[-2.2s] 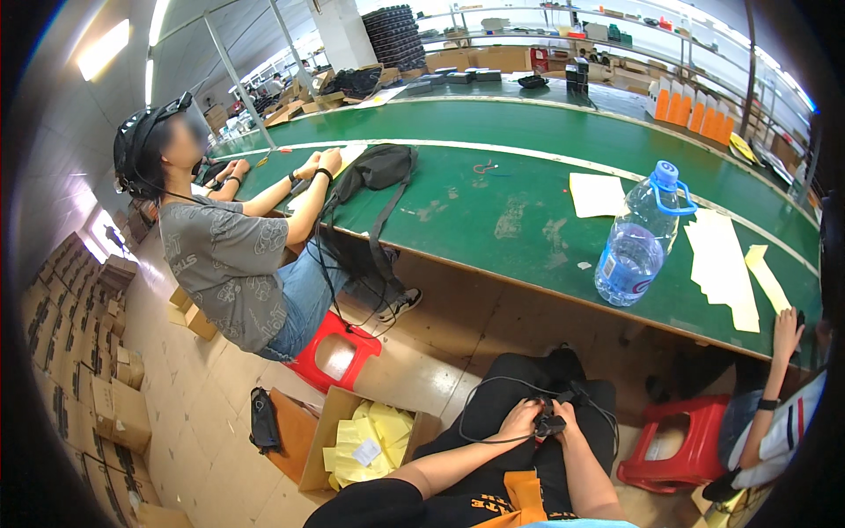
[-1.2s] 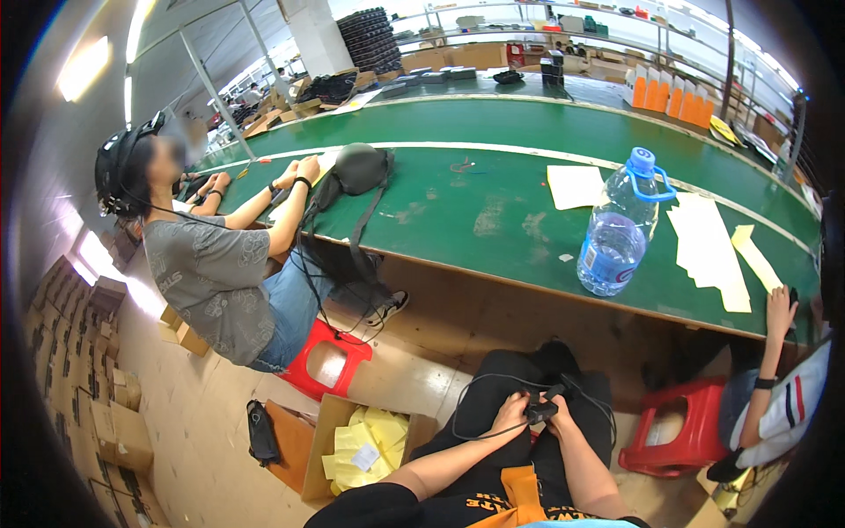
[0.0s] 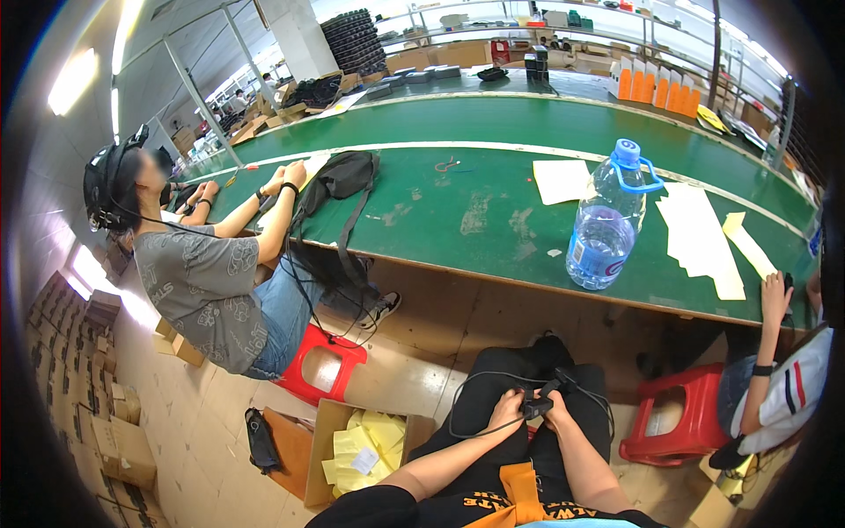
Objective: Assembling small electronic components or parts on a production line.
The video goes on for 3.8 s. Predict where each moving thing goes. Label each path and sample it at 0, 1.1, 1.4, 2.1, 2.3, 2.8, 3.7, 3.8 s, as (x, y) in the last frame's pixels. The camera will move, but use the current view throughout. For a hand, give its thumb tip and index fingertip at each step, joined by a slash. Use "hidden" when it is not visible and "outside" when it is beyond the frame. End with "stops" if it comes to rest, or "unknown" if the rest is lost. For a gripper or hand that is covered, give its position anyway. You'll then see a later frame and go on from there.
left hand: (527, 407)/(526, 397) (546, 375)/(547, 365) (567, 404)/(561, 393) (573, 430)/(565, 422) (576, 433)/(567, 426) (575, 437)/(564, 433) (568, 442)/(573, 440) (570, 442)/(575, 439)
right hand: (532, 393)/(531, 395) (609, 393)/(597, 403) (622, 431)/(621, 426) (584, 421)/(592, 412) (585, 422)/(596, 410) (584, 425)/(589, 412) (578, 436)/(597, 428) (578, 435)/(597, 428)

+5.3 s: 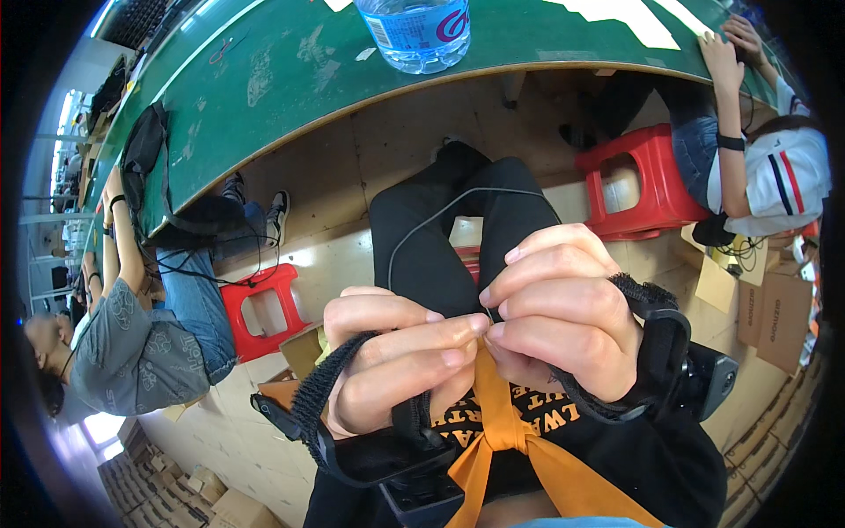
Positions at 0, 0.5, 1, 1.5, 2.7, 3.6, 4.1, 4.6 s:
left hand: (487, 353)/(460, 364) (490, 352)/(470, 357) (501, 354)/(469, 351) (480, 378)/(414, 374) (480, 360)/(468, 371) (484, 370)/(439, 378) (486, 366)/(475, 371) (492, 368)/(473, 371)
right hand: (487, 325)/(506, 333) (485, 330)/(498, 334) (493, 326)/(513, 338) (486, 340)/(508, 337) (480, 332)/(497, 339) (488, 356)/(483, 329) (493, 327)/(486, 313) (504, 338)/(487, 329)

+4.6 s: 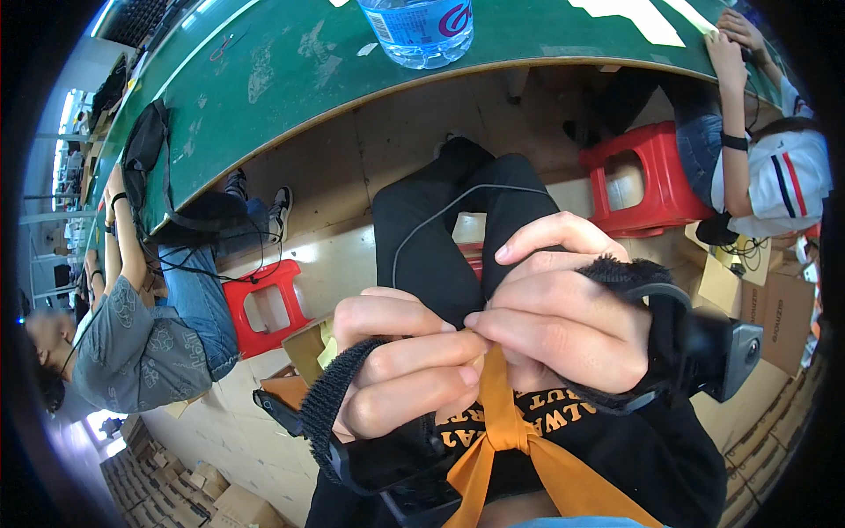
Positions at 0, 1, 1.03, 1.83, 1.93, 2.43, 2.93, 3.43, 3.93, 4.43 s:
left hand: (492, 368)/(473, 371) (484, 349)/(468, 368) (484, 349)/(471, 367) (494, 292)/(495, 284) (498, 290)/(497, 271) (496, 275)/(495, 252) (450, 249)/(456, 234) (450, 262)/(460, 246) (454, 261)/(461, 244) (463, 262)/(463, 247)
right hand: (505, 336)/(487, 328) (495, 341)/(510, 335) (496, 339)/(511, 335) (503, 277)/(518, 270) (509, 272)/(523, 263) (501, 210)/(494, 214) (465, 202)/(460, 207) (465, 219)/(459, 227) (460, 219)/(456, 224) (459, 225)/(457, 228)

